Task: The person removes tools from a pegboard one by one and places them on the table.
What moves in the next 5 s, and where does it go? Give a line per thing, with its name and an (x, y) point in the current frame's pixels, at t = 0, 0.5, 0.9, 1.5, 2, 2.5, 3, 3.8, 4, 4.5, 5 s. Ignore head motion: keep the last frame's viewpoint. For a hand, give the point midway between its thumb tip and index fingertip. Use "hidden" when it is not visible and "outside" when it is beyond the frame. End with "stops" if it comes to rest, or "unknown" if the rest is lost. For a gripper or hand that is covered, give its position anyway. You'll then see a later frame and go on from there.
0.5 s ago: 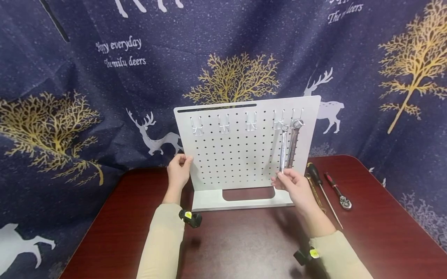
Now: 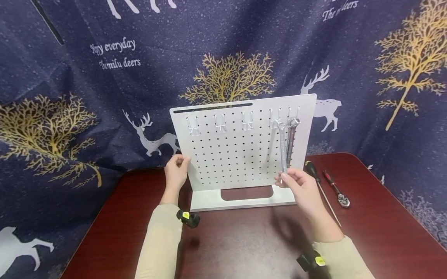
small silver combination wrench: (283, 153) (287, 152) (293, 152) (305, 154) (320, 155) (338, 150) (347, 152) (351, 164) (351, 168) (356, 177) (355, 185)
right hand: (280, 176) (286, 177) (292, 176) (304, 177) (316, 178) (332, 172) (342, 170) (352, 178) (355, 182) (363, 188) (363, 194)

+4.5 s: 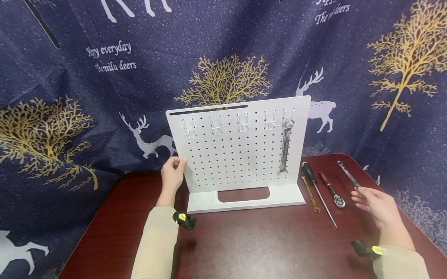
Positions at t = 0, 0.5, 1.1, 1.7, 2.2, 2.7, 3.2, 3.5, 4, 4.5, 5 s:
small silver combination wrench: (351, 177) (350, 186) (345, 184) (342, 185) (340, 185) stops
right hand: (358, 189) (358, 195) (352, 197) (355, 197) (354, 196) (353, 193) (334, 178) (319, 172) (297, 164) (282, 163) (281, 170)

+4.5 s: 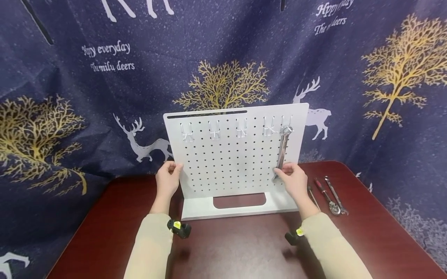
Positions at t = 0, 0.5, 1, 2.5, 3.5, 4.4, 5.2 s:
large silver combination wrench: (281, 154) (282, 156) (286, 161) (288, 165) (290, 163) (298, 163) (323, 174)
right hand: (279, 169) (278, 176) (281, 185) (287, 181) (289, 181) (296, 182) (322, 190)

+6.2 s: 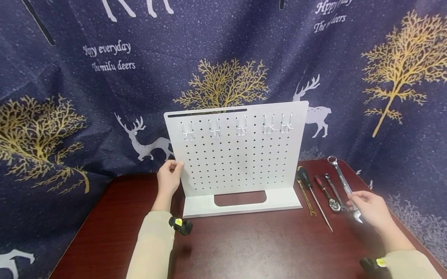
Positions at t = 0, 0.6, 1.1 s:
large silver combination wrench: (346, 187) (348, 194) (346, 196)

